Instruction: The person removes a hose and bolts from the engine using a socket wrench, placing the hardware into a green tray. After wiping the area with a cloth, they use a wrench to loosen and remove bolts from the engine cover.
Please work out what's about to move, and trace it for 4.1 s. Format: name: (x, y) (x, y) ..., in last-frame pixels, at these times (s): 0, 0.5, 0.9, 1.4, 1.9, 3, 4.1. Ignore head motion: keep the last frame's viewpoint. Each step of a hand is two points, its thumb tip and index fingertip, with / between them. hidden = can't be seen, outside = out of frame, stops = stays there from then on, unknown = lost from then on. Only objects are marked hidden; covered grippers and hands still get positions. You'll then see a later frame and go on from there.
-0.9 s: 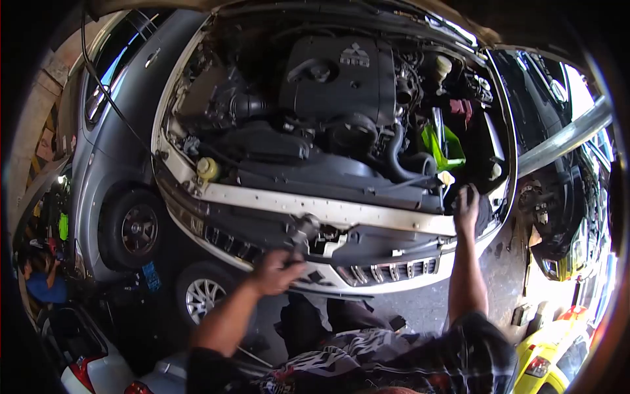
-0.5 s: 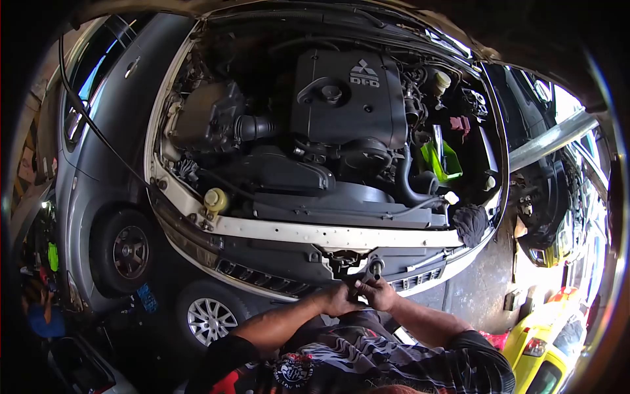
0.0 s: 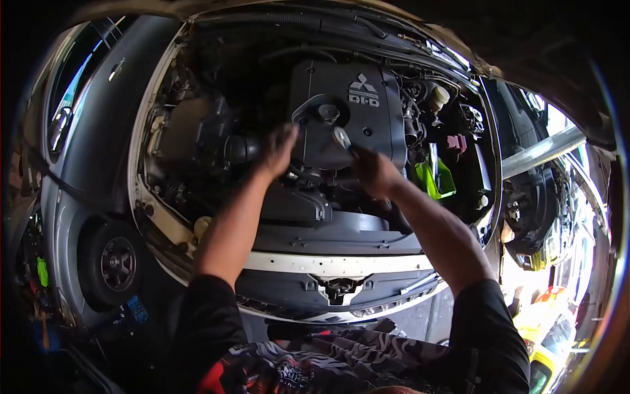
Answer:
metal ratchet socket wrench: (352, 153) (325, 118) (330, 112) (326, 120) (326, 66) (339, 61) (323, 54)
left hand: (297, 133)/(297, 132) (304, 100)/(309, 109) (304, 98)/(308, 109) (307, 104)/(305, 108) (306, 60)/(311, 67) (314, 50)/(318, 47) (317, 60)/(316, 55)
right hand: (354, 166)/(349, 156) (321, 126)/(317, 119) (340, 123)/(335, 111) (334, 118)/(327, 112) (326, 70)/(323, 64) (352, 67)/(343, 58) (336, 61)/(329, 57)

